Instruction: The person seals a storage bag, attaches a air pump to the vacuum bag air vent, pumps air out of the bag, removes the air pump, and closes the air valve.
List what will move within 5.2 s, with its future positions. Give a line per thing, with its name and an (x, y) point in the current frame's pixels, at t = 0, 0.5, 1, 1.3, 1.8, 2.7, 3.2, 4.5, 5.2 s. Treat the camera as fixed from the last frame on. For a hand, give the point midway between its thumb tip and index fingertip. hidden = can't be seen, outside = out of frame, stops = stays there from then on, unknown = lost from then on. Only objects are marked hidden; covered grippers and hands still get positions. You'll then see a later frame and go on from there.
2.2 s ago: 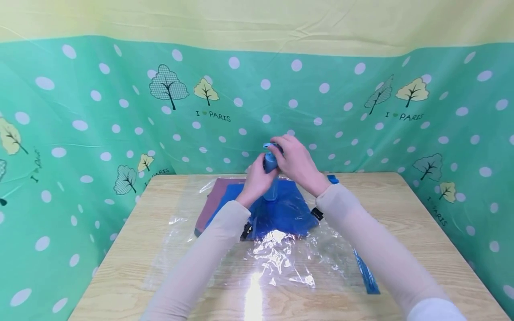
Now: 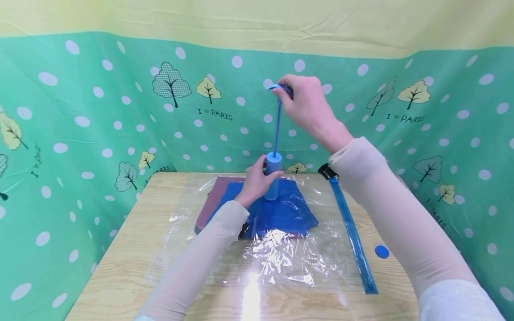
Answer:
right hand: (271, 89) (267, 145) (267, 133) (269, 92) (266, 116) (265, 108) (263, 96) (268, 92) (266, 146)

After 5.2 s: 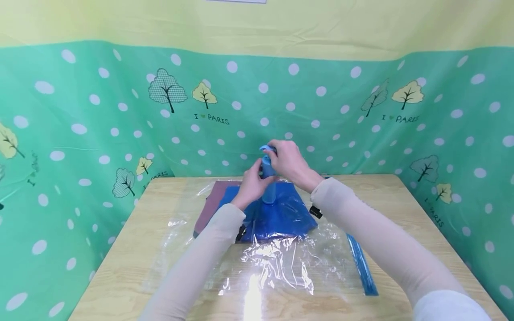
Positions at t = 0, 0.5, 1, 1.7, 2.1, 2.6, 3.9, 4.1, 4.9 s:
right hand: (262, 149) (263, 131) (265, 91) (262, 150) (261, 136) (265, 91) (262, 104) (264, 93) (262, 151)

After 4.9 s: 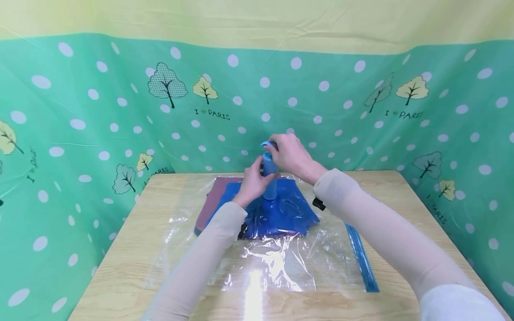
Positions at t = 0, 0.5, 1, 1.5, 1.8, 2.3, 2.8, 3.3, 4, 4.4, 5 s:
right hand: (264, 147) (265, 90) (263, 127) (265, 144) (268, 98) (266, 115) (263, 146) (264, 88) (263, 148) (265, 143) (262, 99)

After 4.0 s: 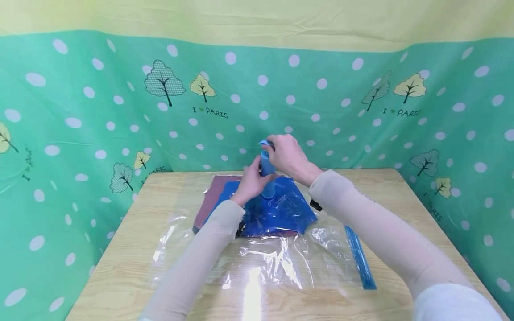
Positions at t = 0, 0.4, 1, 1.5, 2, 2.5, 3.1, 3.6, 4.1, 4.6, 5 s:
right hand: (261, 147) (263, 141) (259, 97) (262, 149) (261, 104) (262, 127) (264, 135) (263, 90) (262, 149) (264, 121) (265, 95)

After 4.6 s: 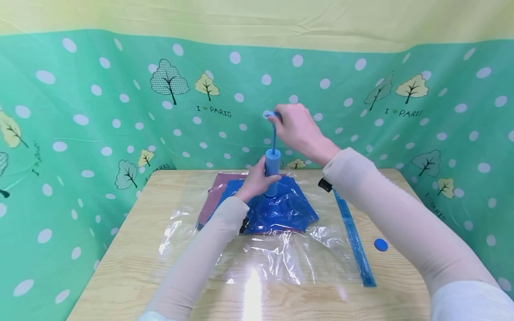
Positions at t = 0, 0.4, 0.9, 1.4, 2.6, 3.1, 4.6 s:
right hand: (268, 119) (269, 94) (267, 148) (268, 105) (266, 130) (267, 85) (266, 110)

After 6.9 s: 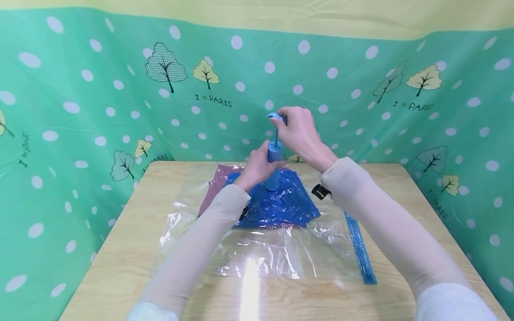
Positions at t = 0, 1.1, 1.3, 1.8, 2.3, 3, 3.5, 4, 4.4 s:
left hand: (277, 154) (276, 160) (276, 166) (274, 169) (275, 169) (273, 169) stops
right hand: (269, 118) (269, 144) (269, 157) (269, 156) (270, 157) (271, 158) (272, 156) (271, 157) (268, 157)

